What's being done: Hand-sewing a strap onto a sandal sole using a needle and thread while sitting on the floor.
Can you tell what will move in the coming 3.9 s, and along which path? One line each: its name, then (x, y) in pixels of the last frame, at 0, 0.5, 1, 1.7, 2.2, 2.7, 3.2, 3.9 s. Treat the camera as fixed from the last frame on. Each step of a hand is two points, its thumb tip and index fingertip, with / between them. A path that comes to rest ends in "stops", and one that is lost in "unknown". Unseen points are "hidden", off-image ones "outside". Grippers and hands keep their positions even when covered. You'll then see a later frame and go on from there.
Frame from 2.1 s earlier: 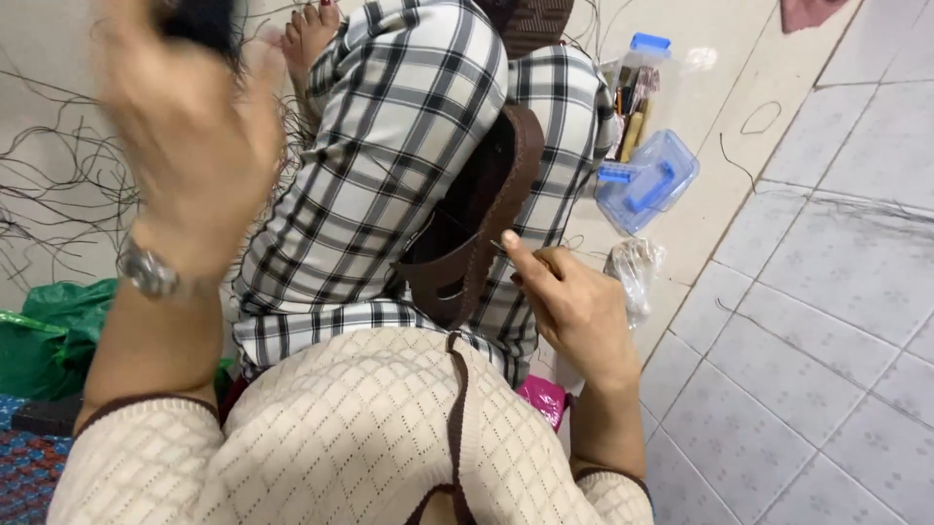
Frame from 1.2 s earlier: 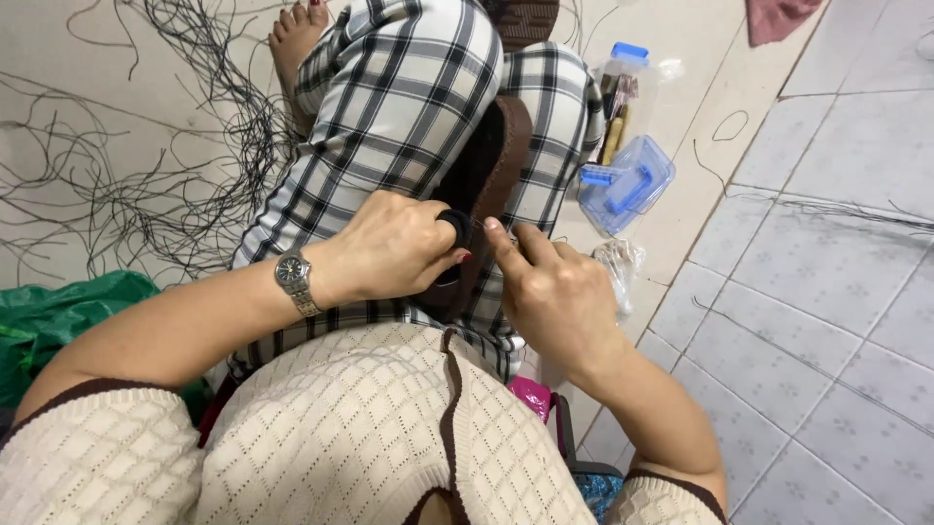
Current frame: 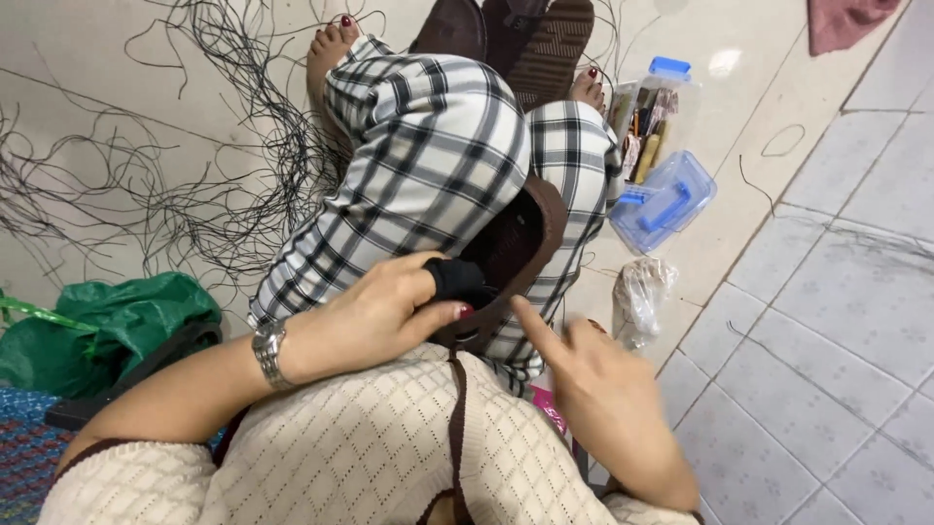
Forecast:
brown strapped sandal: (504, 260) (503, 248) (502, 255) (502, 255) (502, 255) (502, 255) (545, 261) (550, 247)
wooden-handled sewing awl: hidden (556, 327) (651, 290) (568, 339) (592, 283) (620, 281) (651, 279) (628, 283)
black sewing thread: (486, 290) (508, 300) (593, 276) (463, 286) (498, 276) (486, 277) (439, 282) (523, 271)
left hand: (456, 310)/(458, 302) (455, 307)/(474, 248) (386, 232)/(395, 216) (418, 335)/(373, 323) (460, 294)/(404, 288) (425, 319)/(458, 289) (327, 292)/(358, 254) (462, 318)/(424, 266)
right hand: (575, 356)/(535, 301) (530, 338)/(530, 334) (684, 310)/(668, 288) (530, 322)/(522, 325) (568, 250)/(557, 256) (490, 393)/(462, 370) (589, 244)/(653, 182) (600, 230)/(670, 184)

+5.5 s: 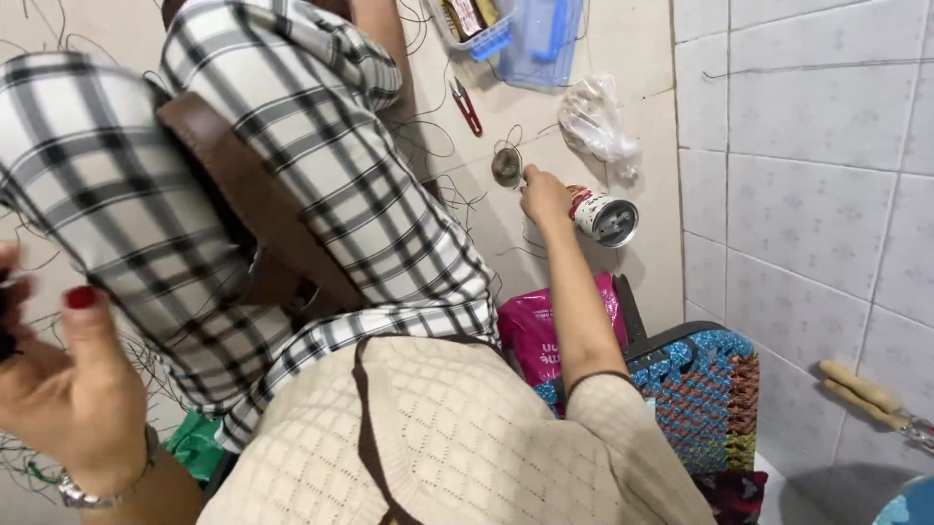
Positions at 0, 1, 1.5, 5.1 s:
white and red printed tumbler: (598, 214) (582, 204) hidden hidden
tumbler lid with straw: (616, 223) (600, 193) outside (870, 267)
left hand: (100, 292)/(26, 271) (71, 245)/outside (423, 429)/(296, 420) outside
right hand: (528, 187)/(529, 178) (563, 204)/(613, 161) outside (856, 260)/outside

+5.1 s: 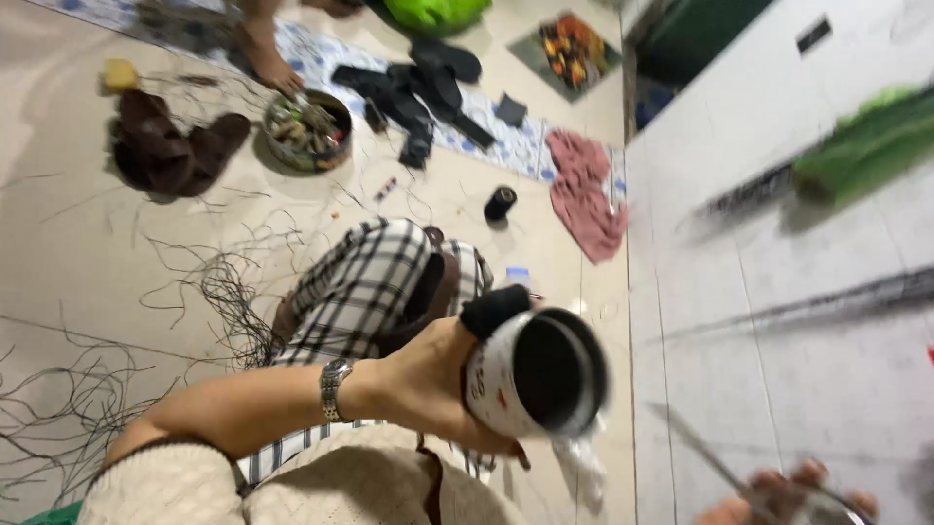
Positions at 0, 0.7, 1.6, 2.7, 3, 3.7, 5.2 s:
brown strapped sandal: (423, 299) (423, 299) (423, 299) (423, 299) (423, 299) (423, 299) (464, 312)
wooden-handled sewing awl: hidden hidden (540, 452) (540, 452) (540, 452) (541, 420) (479, 263)
white and red printed tumbler: (533, 375) (469, 425) (602, 416) outside outside outside hidden
tumbler lid with straw: (788, 503) (494, 413) (668, 441) outside outside outside hidden
left hand: (509, 453)/(547, 310) (457, 484)/(500, 393) (370, 369)/(379, 310) (393, 363)/(395, 345) (388, 365)/(373, 344) (403, 351)/(392, 341) (471, 310)/(452, 309)
right hand: (787, 519)/(859, 509) (467, 494)/(458, 385) (627, 451)/(670, 418) (582, 420)/(597, 391) (527, 436)/(540, 419) (536, 461)/(540, 459) (509, 367)/(485, 338)

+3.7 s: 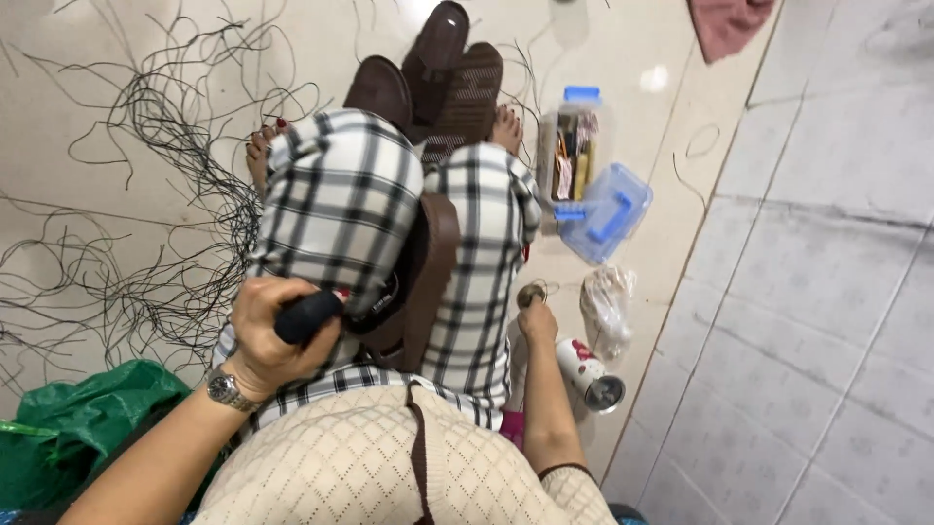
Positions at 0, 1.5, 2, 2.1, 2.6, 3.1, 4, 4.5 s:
brown strapped sandal: (413, 284) (428, 320) (424, 334) (427, 334) (429, 340) (429, 343) (433, 305) (429, 306)
wooden-handled sewing awl: (534, 303) (373, 417) (387, 418) (391, 416) (369, 403) (381, 402) (355, 371) (355, 374)
black sewing thread: (379, 302) (379, 302) (379, 302) (379, 302) (379, 302) (385, 319) (395, 347) (393, 348)
left hand: (338, 308)/(321, 297) (419, 300)/(389, 296) (423, 298)/(406, 304) (431, 299)/(413, 302) (449, 298)/(435, 299) (444, 308)/(431, 304) (362, 363)/(339, 368) (354, 353)/(336, 365)
right hand: (529, 310)/(534, 304) (479, 360)/(444, 331) (484, 369)/(445, 340) (485, 373)/(447, 340) (477, 385)/(444, 343) (472, 391)/(445, 353) (458, 364)/(445, 339) (461, 362)/(449, 337)

